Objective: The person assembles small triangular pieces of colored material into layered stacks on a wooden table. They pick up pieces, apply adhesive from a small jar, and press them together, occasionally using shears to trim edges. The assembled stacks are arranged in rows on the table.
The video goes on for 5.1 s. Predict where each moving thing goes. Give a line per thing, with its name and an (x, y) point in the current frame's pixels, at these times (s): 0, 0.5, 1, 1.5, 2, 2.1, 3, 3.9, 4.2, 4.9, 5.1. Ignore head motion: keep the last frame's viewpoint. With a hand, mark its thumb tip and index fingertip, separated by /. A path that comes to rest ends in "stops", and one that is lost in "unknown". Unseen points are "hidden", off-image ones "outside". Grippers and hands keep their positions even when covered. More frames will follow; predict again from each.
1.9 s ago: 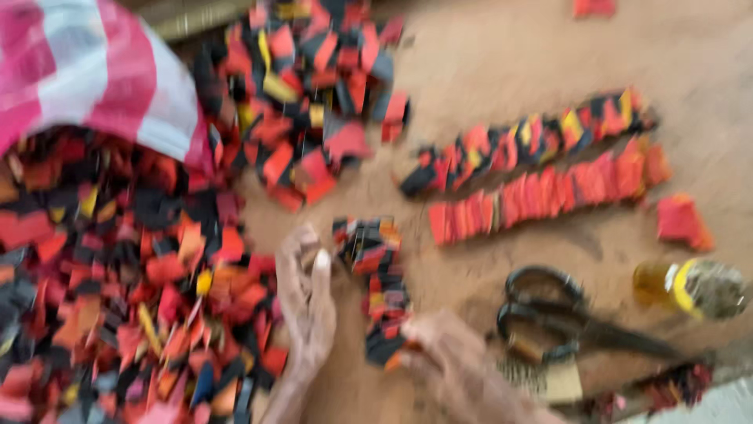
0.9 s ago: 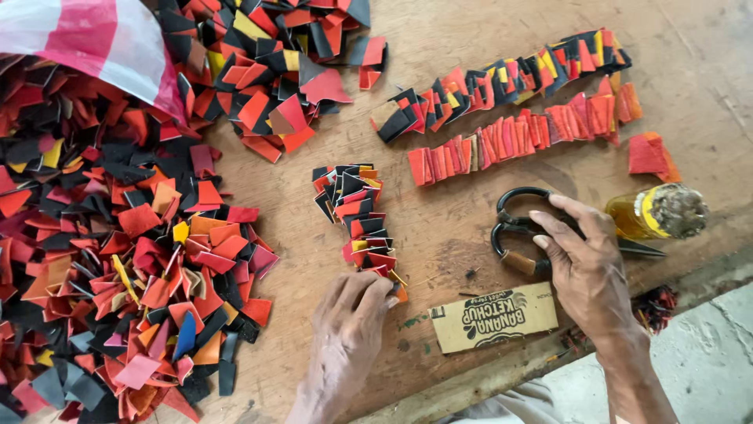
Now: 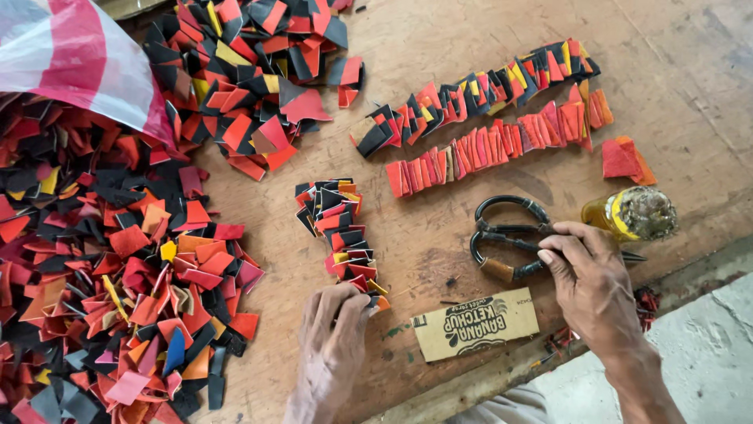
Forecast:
stack of red and orange triangular pieces: (582, 115) (582, 115) (582, 115) (579, 110) (585, 107) (589, 107) (541, 170) (454, 225) (469, 237) (440, 248) (440, 248)
fanned bunch of red pieces: (537, 132) (537, 132) (537, 132) (537, 132) (537, 132) (537, 132) (537, 132) (537, 132) (537, 132) (513, 136) (520, 135)
left hand: (365, 314)/(364, 297) (348, 305)/(340, 278) (428, 315)/(438, 297) (415, 319)/(425, 298) (417, 322)/(428, 296) (414, 318)/(425, 293) (415, 320)/(423, 292) (431, 270)/(416, 227) (477, 197)/(476, 176) (436, 214)/(436, 189) (426, 218)/(432, 193)
right hand: (538, 259)/(544, 244) (579, 243)/(582, 233) (579, 165)/(606, 125) (567, 98)/(611, 89) (565, 98)/(629, 86) (557, 115)/(633, 85) (516, 162)/(542, 150) (450, 273)/(456, 257) (479, 246)/(491, 225) (525, 142)/(537, 123) (520, 155)/(557, 111)

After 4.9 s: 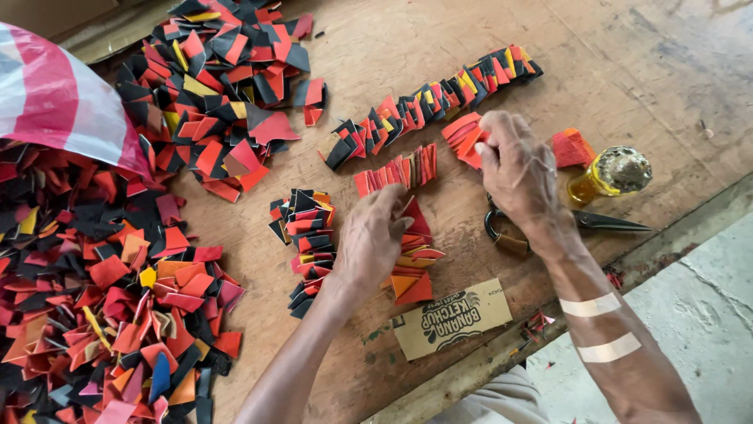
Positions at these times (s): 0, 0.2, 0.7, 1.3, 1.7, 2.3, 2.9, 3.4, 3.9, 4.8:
stack of red and orange triangular pieces: (413, 250) (397, 243) stops
orange and black piece: (302, 306) (302, 306) (302, 306) (302, 306) (327, 311) (331, 365) (359, 285) (364, 298) (373, 298) (366, 310)
red triangular piece: (416, 291) (416, 291) (416, 291) (416, 291) (416, 291) (416, 291) (416, 291) (375, 279) (405, 278) (393, 262)
left hand: (405, 218)/(403, 195) (394, 222)/(396, 197) (310, 281)/(301, 268) (321, 320)/(314, 300) (324, 333)/(332, 307) (312, 377)/(324, 329) (332, 291)/(368, 266) (368, 299)/(378, 277) (383, 296)/(388, 276) (412, 308)/(392, 285)
right hand: (480, 143)/(487, 124) (477, 155)/(503, 111) (498, 243)/(496, 206) (520, 250)/(523, 214) (519, 247)/(519, 222) (522, 250)/(518, 232) (524, 244)/(525, 231) (429, 303)/(412, 283) (459, 294)/(458, 274) (455, 267)/(459, 253)

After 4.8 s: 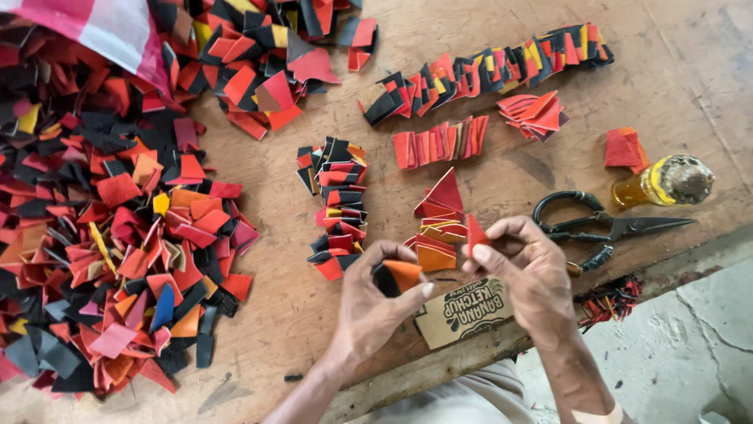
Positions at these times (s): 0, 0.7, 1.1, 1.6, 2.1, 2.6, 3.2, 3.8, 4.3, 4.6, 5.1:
orange and black piece: (398, 277) (417, 265) (412, 253) (407, 251) (410, 253) (407, 252) (400, 249) (401, 252) (407, 254) (404, 260) (404, 275)
red triangular piece: (476, 236) (484, 247) (470, 241) (436, 243) (436, 244) (434, 244) (433, 246) (434, 249) (437, 252) (435, 260) (433, 275)
left hand: (432, 282)/(413, 255) (414, 261)/(432, 237) (414, 250)/(421, 226) (417, 259)/(416, 230) (417, 261)/(417, 232) (417, 262)/(415, 233) (420, 267)/(409, 229) (423, 271)/(404, 231) (426, 275)/(413, 230) (426, 279)/(411, 231) (420, 272)/(410, 246)
right hand: (482, 249)/(487, 235) (484, 263)/(492, 243) (471, 256)/(481, 232) (452, 247)/(452, 233) (449, 250)/(447, 234) (444, 250)/(442, 233) (435, 263)/(441, 227) (435, 267)/(447, 231) (447, 267)/(443, 242) (439, 276)/(436, 256) (436, 269)/(434, 256)

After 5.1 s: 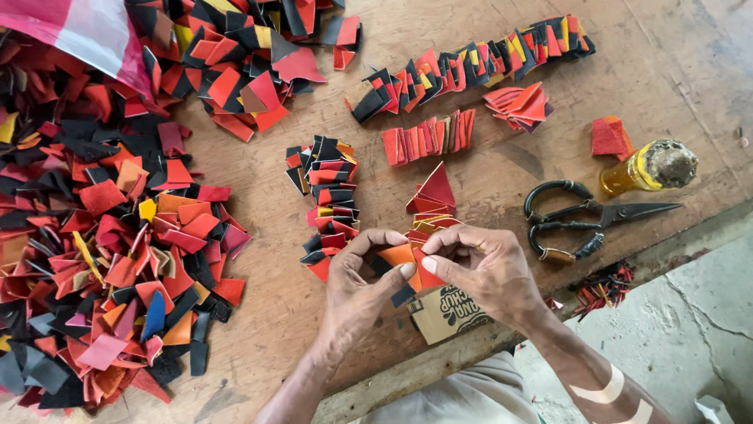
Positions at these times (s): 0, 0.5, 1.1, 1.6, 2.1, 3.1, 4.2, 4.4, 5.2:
orange and black piece: (398, 271) (401, 273) (403, 275) (410, 282) (475, 251) (442, 305) (443, 304) (442, 305) (422, 282)
red triangular piece: (427, 270) (431, 274) (432, 276) (433, 278) (508, 240) (445, 279) (446, 279) (446, 279) (451, 271)
banana ketchup cardboard piece: (461, 307) (461, 307) (461, 307) (461, 307) (470, 303) (442, 302) (437, 297) (436, 299) (446, 298)
left hand: (413, 267)/(403, 242) (412, 266)/(410, 245) (411, 264)/(412, 249) (410, 260)/(415, 253) (439, 334)/(412, 259) (405, 348)/(429, 323) (391, 358)/(426, 323) (389, 356)/(426, 323) (430, 286)/(424, 267)
right hand: (430, 263)/(427, 251) (430, 261)/(424, 249) (425, 255)/(424, 250) (423, 258)/(423, 252) (491, 259)/(493, 221) (456, 296)/(440, 261) (456, 309)/(457, 268) (458, 303)/(456, 264) (447, 287)/(444, 272)

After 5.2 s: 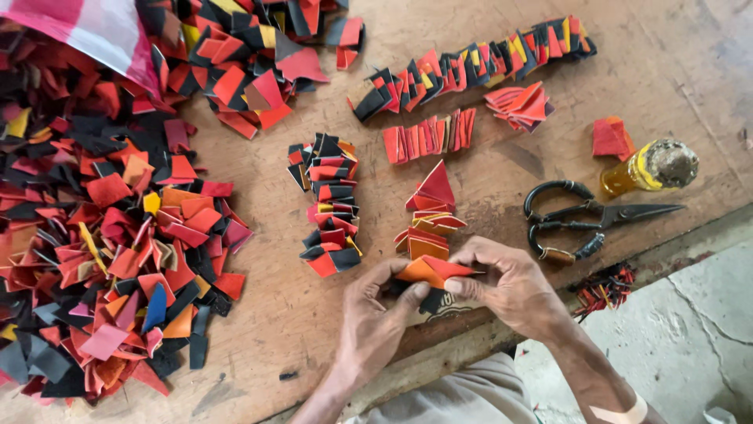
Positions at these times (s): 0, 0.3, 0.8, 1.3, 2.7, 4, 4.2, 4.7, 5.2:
orange and black piece: (421, 280) (404, 286) (414, 305) (433, 287) hidden hidden hidden hidden hidden
red triangular piece: (451, 270) (432, 271) (431, 290) (453, 266) hidden hidden hidden hidden hidden
black and red piece: (334, 261) (334, 261) (334, 261) hidden (340, 258) (354, 277) (371, 276) (397, 271) (396, 271)
orange tapered piece: (427, 249) (427, 249) (427, 249) (427, 249) (427, 249) (426, 270) (444, 276) (471, 234) (475, 226)
left hand: (429, 284)/(424, 266) (404, 275)/(404, 271) (422, 272)/(419, 274) (372, 240)/(363, 226) (330, 279)/(334, 251) (357, 277)/(354, 268) (374, 274)/(372, 264) (391, 270)/(402, 253) (394, 277)/(402, 254)
right hand: (447, 286)/(443, 272) (481, 276)/(468, 265) (422, 288)/(427, 275) (445, 276)/(438, 268) (486, 230)/(479, 217) (441, 269)/(434, 261) (462, 267)/(456, 267) (479, 229)/(466, 225) (488, 226)/(485, 205)

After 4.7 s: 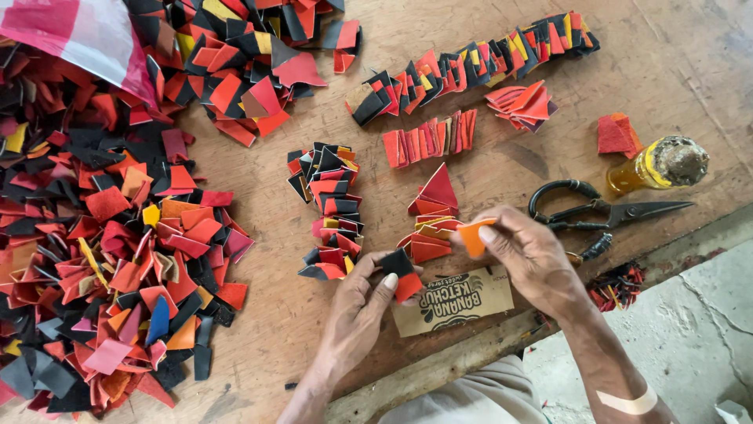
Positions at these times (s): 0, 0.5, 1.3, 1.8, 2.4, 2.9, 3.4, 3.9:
black and red piece: (401, 276) (400, 276) (373, 249) (376, 250) (372, 248) (388, 269) (385, 275) (398, 275)
orange tapered piece: (475, 237) (480, 228) stops
narrow red piece: (391, 150) (391, 150) (391, 150) (397, 154) (419, 156) (422, 235) (382, 197) (384, 197)
left hand: (395, 275)/(406, 257) (398, 282)/(406, 258) (368, 256)/(372, 232) (371, 255)/(371, 229) (380, 259)/(362, 223) (393, 264)/(391, 245) (389, 271)/(387, 252) (400, 273)/(398, 250)
right hand: (483, 231)/(470, 227) (493, 227)/(489, 207) (403, 150)/(387, 135) (416, 162)/(406, 147) (416, 167)/(427, 163) (427, 226)/(424, 213) (400, 221)/(387, 204) (494, 160)/(486, 155)

